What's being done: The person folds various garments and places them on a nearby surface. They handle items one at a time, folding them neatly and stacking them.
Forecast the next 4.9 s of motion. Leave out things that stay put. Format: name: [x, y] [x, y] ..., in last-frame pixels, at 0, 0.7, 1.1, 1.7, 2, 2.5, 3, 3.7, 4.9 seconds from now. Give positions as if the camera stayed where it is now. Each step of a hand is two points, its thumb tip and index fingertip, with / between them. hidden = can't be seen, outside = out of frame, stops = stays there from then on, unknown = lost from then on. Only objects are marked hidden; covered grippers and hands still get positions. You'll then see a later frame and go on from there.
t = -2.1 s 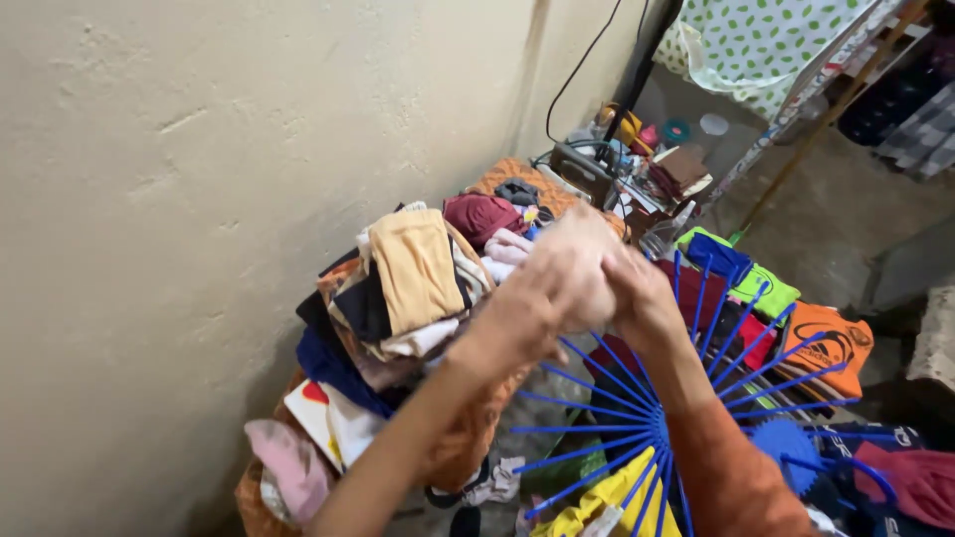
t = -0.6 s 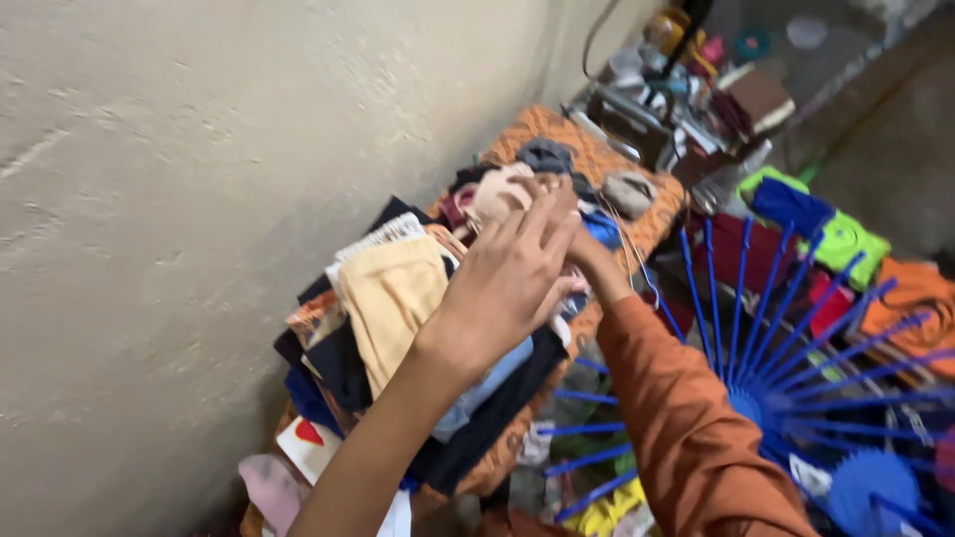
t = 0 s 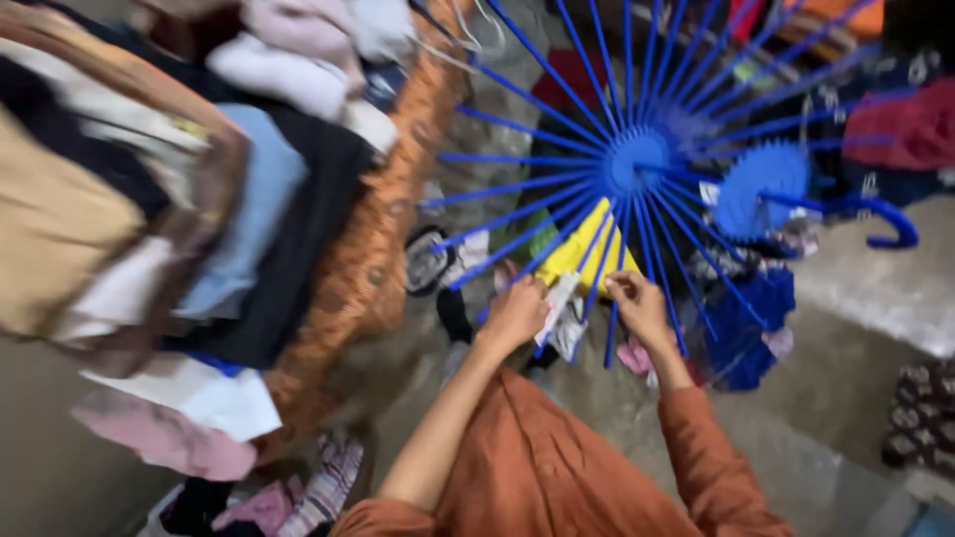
white patterned underwear: [567, 331] [571, 322] [583, 301] [593, 380] [662, 384] [935, 493] [942, 471] outside outside
left hand: [549, 306]/[542, 294] [564, 354]/[561, 342] [572, 343]/[555, 321] [568, 366]/[571, 365] [664, 347]/[665, 349] [877, 519]/[940, 430] [830, 436]/[861, 401] [935, 355]/outside outside
right hand: [605, 280]/[606, 277] [580, 342]/[580, 325] [594, 305]/[592, 297] [611, 379]/[607, 368] [705, 371]/[736, 335] [892, 409]/[851, 383] [923, 453]/[890, 416] [793, 477]/[792, 452] outside

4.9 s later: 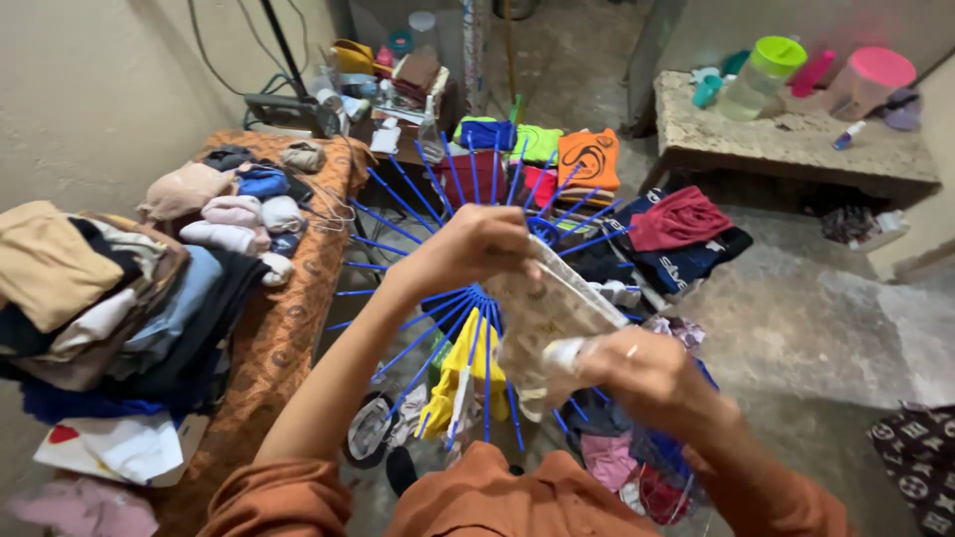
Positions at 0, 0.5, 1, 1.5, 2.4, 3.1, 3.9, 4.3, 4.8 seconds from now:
white patterned underwear: [552, 325] [497, 298] [374, 356] [317, 398] [279, 383] [267, 405] outside [123, 484] [123, 484]
left hand: [534, 276]/[525, 259] [570, 373]/[548, 301] [358, 346]/[334, 308] [341, 399]/[333, 391] [254, 387]/[245, 390] [251, 400]/[263, 405] outside [300, 407]/[266, 396] [485, 414]/[488, 435]
right hand: [592, 384]/[574, 381] [559, 289]/[543, 268] [423, 412]/[403, 334] [341, 382]/[342, 338] [341, 405]/[328, 373] [284, 394]/[273, 390] [247, 420]/[247, 409] [467, 339]/[468, 341] [507, 406]/[510, 406]

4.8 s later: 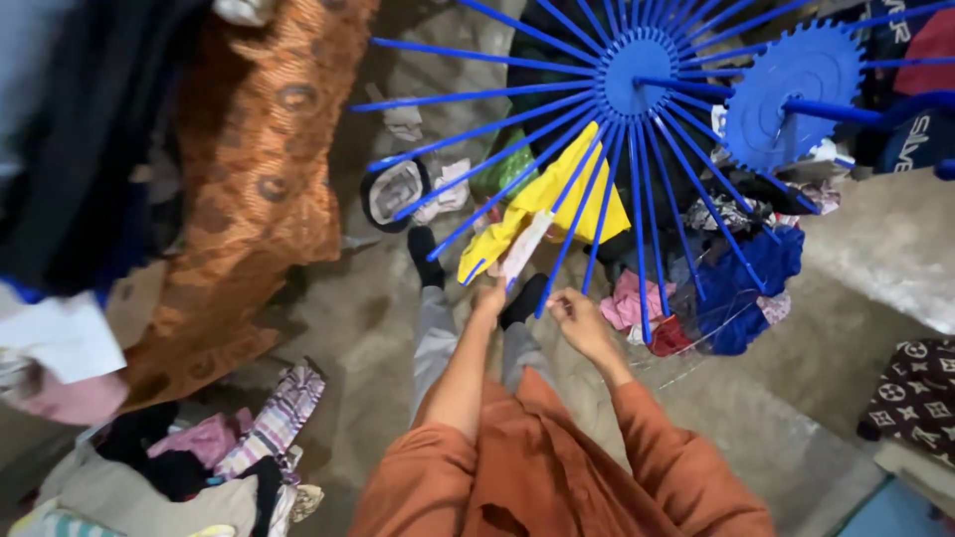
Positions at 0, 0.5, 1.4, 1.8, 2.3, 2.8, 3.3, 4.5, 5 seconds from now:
pink printed underwear: [525, 246] [523, 241] [589, 382] [687, 334] [742, 476] outside outside outside [695, 446]
left hand: [507, 271]/[500, 290] [523, 241]/[516, 243] [637, 468]/[622, 444] [790, 409]/[869, 450] outside outside outside outside outside
right hand: [549, 303]/[551, 301] [575, 307]/[574, 304] [609, 416]/[582, 401] [718, 373]/[722, 341] outside outside outside outside [746, 509]/[735, 462]

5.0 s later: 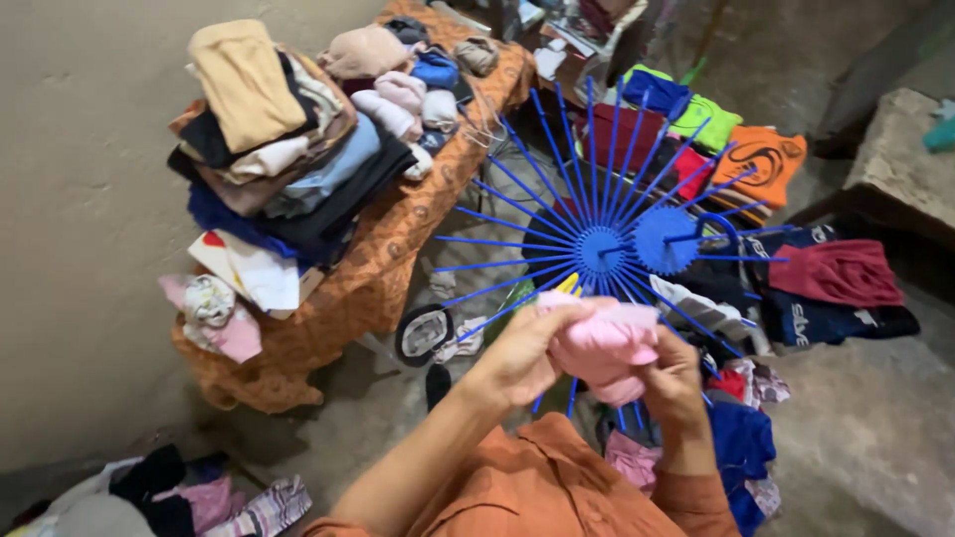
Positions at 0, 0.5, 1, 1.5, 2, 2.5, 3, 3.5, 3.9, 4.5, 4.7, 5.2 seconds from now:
pink printed underwear: [604, 343] [531, 299] [448, 281] [407, 279] [424, 285] [289, 319] [210, 300] [215, 301] [215, 301] hidden hidden hidden
yellow garment: [567, 283] [567, 283] [567, 283] [567, 283] [567, 283] [567, 283] [567, 283] [567, 283] [567, 283] [585, 234] [593, 225] [600, 223]
left hand: [586, 306]/[611, 305] [512, 317]/[493, 313] [423, 320]/[406, 308] [338, 277]/[335, 286] [356, 257]/[352, 266] [209, 305]/[232, 286] [222, 299]/[190, 287] [329, 283]/[314, 289] [505, 352]/[498, 371] [510, 346]/[507, 348] [515, 344]/[508, 339] [561, 337]/[558, 331]
right hand: [623, 354]/[621, 340] [509, 305]/[537, 279] [430, 280]/[420, 265] [398, 311]/[392, 286] [417, 267]/[395, 258] [256, 285]/[270, 262] [368, 278]/[373, 264] [548, 312]/[550, 314] [557, 354]/[560, 354] [581, 372]/[581, 370] [580, 378]/[580, 377] [580, 382]/[579, 383]

